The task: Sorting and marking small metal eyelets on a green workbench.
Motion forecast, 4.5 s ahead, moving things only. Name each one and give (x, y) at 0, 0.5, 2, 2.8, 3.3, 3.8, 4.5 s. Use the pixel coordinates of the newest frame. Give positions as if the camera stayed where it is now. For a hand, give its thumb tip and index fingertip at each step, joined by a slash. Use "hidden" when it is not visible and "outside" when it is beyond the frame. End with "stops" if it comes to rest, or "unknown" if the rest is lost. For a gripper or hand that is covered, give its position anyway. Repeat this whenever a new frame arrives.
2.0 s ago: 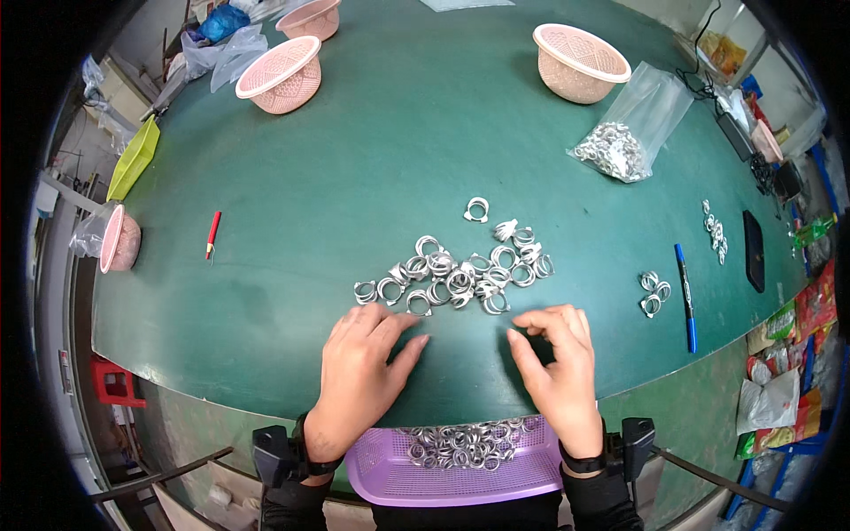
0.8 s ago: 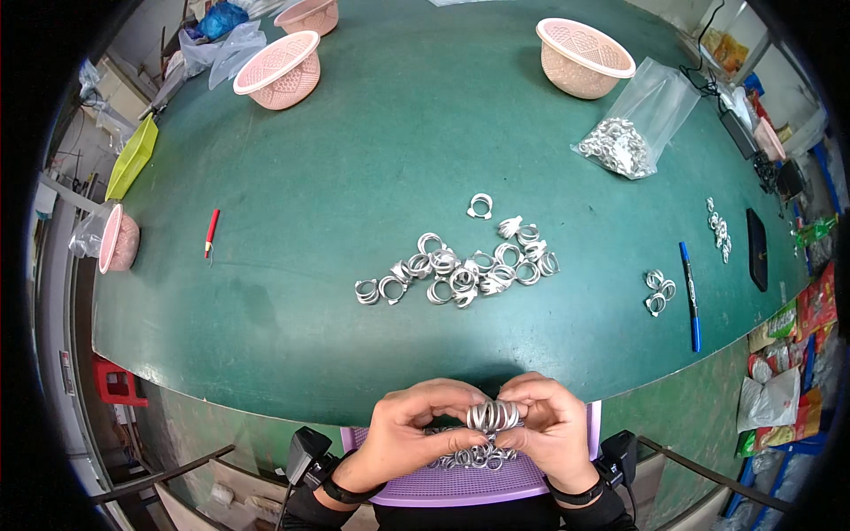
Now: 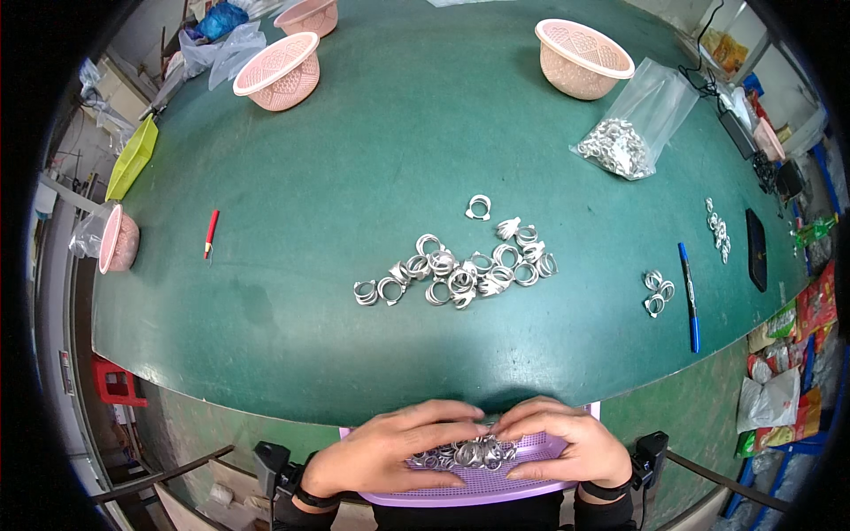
silver metal ring: hidden hidden (465, 402) (489, 418) (487, 425) (481, 438) (479, 412)
silver metal ring: hidden hidden (536, 361) (536, 361) (536, 361) (536, 361) (544, 391)
left hand: (457, 465)/(471, 416) (467, 337)/(460, 259) (467, 417)/(462, 382) (499, 445)/(490, 398) (495, 455)/(485, 411) (457, 446)/(492, 423) (484, 438)/(484, 392)
right hand: (514, 464)/(510, 428) (517, 319)/(514, 278) (499, 417)/(505, 385) (500, 417)/(497, 403) (508, 415)/(504, 408) (546, 390)/(541, 385) (532, 408)/(551, 382)

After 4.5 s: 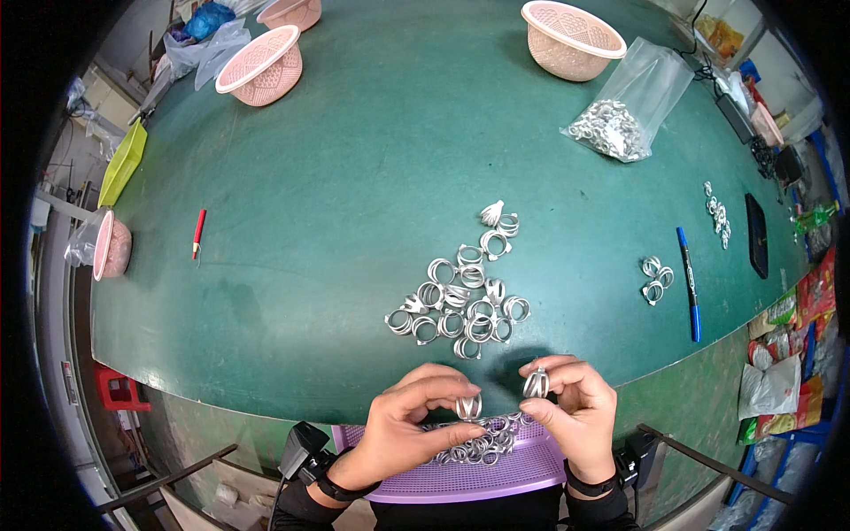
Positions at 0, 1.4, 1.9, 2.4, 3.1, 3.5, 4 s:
silver metal ring: (469, 408) (484, 423) hidden hidden hidden hidden hidden
silver metal ring: (535, 385) (505, 419) hidden hidden hidden hidden hidden
silver metal ring: (425, 329) (425, 329) (425, 329) (423, 332) (468, 410) (468, 418) (470, 418)
silver metal ring: (466, 346) (466, 346) (466, 346) (474, 377) (503, 405) (494, 417) (490, 424)
left hand: (475, 434)/(473, 387) (483, 447)/(474, 373) (465, 469)/(479, 432) (431, 349)/(418, 336) (461, 433)/(464, 382) (469, 438)/(469, 396) (469, 442)/(455, 386)
right hand: (524, 402)/(543, 374) (500, 439)/(499, 395) (513, 472)/(507, 425) (481, 393)/(484, 379) (493, 433)/(499, 382) (487, 440)/(494, 397) (500, 444)/(511, 400)

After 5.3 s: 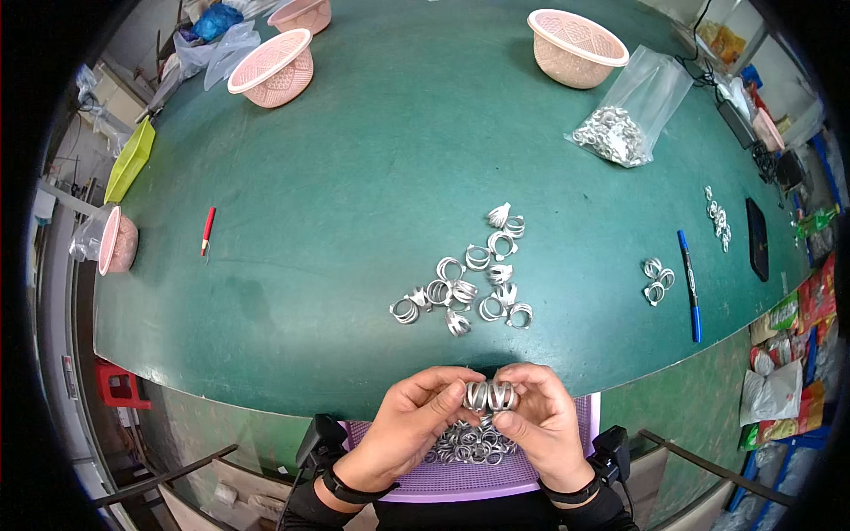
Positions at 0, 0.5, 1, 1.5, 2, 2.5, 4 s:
silver metal ring: (477, 396) (477, 405) (470, 439) hidden hidden hidden hidden
silver metal ring: (502, 396) (498, 406) (495, 436) hidden hidden hidden hidden
silver metal ring: (457, 323) (457, 323) (457, 323) (461, 323) (444, 361) (482, 406) hidden
silver metal ring: (519, 316) (519, 316) (519, 316) (515, 327) (512, 364) (511, 406) hidden
left hand: (451, 384)/(477, 374) (463, 421)/(459, 364) (469, 463)/(478, 408) (461, 336)/(452, 326) (447, 378)/(451, 351) (474, 432)/(479, 383) (404, 357)/(394, 334)
right hand: (491, 422)/(499, 372) (493, 432)/(501, 390) (518, 435)/(518, 427) (516, 340)/(527, 310) (513, 380)/(518, 349) (495, 439)/(513, 382) (508, 361)/(514, 339)

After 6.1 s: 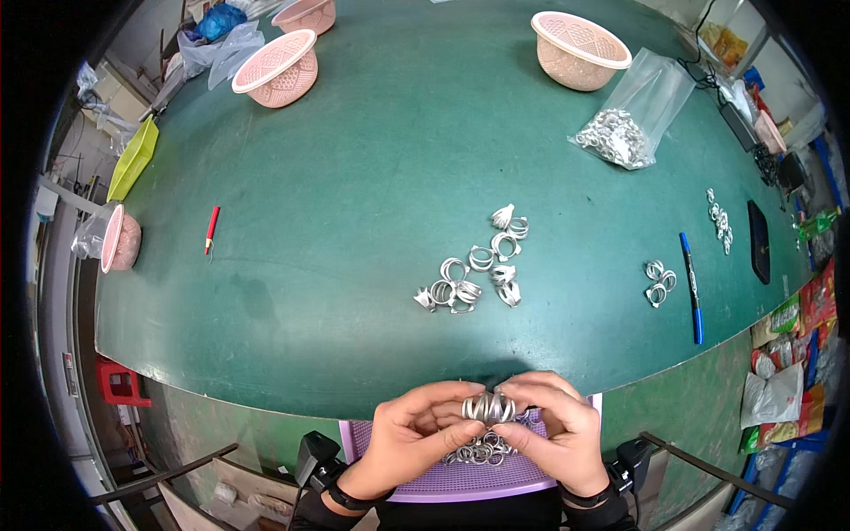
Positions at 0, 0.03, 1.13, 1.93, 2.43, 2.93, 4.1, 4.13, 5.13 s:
silver metal ring: (425, 299) (425, 299) (413, 298) (456, 375) (479, 403) (473, 413) hidden hidden hidden
silver metal ring: (509, 293) (509, 293) (505, 296) (499, 373) (503, 397) (497, 410) hidden hidden hidden
silver metal ring: (454, 269) (454, 269) (454, 269) (454, 269) (454, 269) (454, 269) (446, 317) stops
silver metal ring: (467, 291) (467, 291) (467, 291) (467, 291) (467, 291) (467, 291) (475, 316) stops
silver metal ring: (461, 303) (461, 303) (461, 303) (461, 303) (461, 303) (461, 303) (462, 343) (462, 343) (482, 411)
silver metal ring: (505, 244) (505, 244) (505, 244) (505, 244) (505, 244) (505, 244) (506, 336) (505, 336) (501, 348)
silver metal ring: (502, 216) (502, 216) (502, 216) (502, 216) (502, 216) (502, 216) (506, 307) (508, 305) (519, 307)
silver metal ring: (503, 273) (503, 273) (503, 273) (503, 273) (503, 273) (503, 273) (524, 350) (523, 350) (516, 406)
left hand: (470, 427)/(478, 384) (471, 428)/(478, 382) (421, 319)/(416, 285) (459, 391)/(461, 352) (478, 427)/(475, 384) (473, 432)/(465, 380) (455, 353)/(451, 330) (457, 354)/(450, 332) (494, 440)/(478, 389)
right hand: (498, 430)/(503, 386) (497, 430)/(502, 387) (507, 316)/(518, 299) (495, 393)/(502, 358) (497, 423)/(508, 380) (497, 431)/(501, 398) (508, 325)/(510, 309) (511, 322)/(515, 308) (507, 429)/(507, 386)

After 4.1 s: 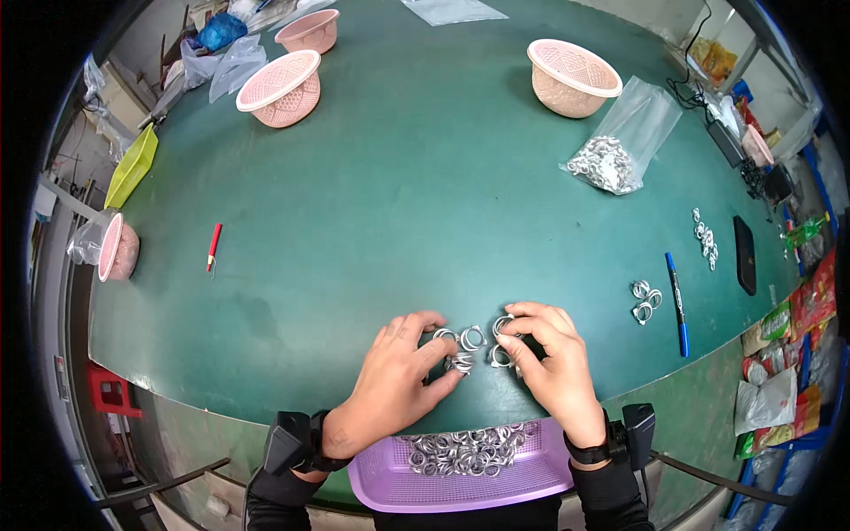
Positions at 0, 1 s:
silver metal ring: (460, 362) (480, 425)
silver metal ring: (518, 368) (513, 419)
left hand: (454, 372)/(448, 352) (492, 452)/(477, 405)
right hand: (506, 342)/(509, 329) (505, 441)/(504, 401)

